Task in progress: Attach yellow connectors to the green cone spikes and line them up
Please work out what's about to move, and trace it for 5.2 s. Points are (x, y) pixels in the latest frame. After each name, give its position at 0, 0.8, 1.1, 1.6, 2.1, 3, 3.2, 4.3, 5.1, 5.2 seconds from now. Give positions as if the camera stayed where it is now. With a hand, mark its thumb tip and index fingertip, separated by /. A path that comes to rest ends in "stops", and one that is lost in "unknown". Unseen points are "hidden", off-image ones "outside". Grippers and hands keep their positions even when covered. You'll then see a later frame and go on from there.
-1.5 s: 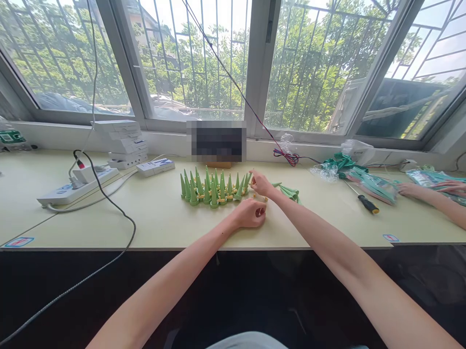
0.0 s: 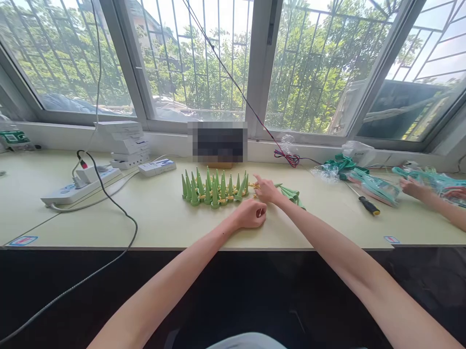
green cone spike: hidden hidden hidden (273, 187) (272, 187) (257, 191) (257, 194) (250, 184) stops
left hand: (263, 215)/(261, 219) (263, 216)/(261, 220) (263, 216)/(262, 219) (263, 216)/(262, 219) (262, 216)/(261, 219) (252, 185)/(256, 199) (257, 188)/(258, 196) (258, 191)/(252, 189) stops
right hand: (257, 190)/(253, 175) (257, 190)/(252, 176) (259, 192)/(254, 181) (270, 186)/(268, 183) (272, 190)/(269, 186) (260, 195)/(259, 188) (257, 199)/(256, 193) (261, 198)/(259, 194) (259, 197)/(253, 196) (259, 197)/(254, 195)

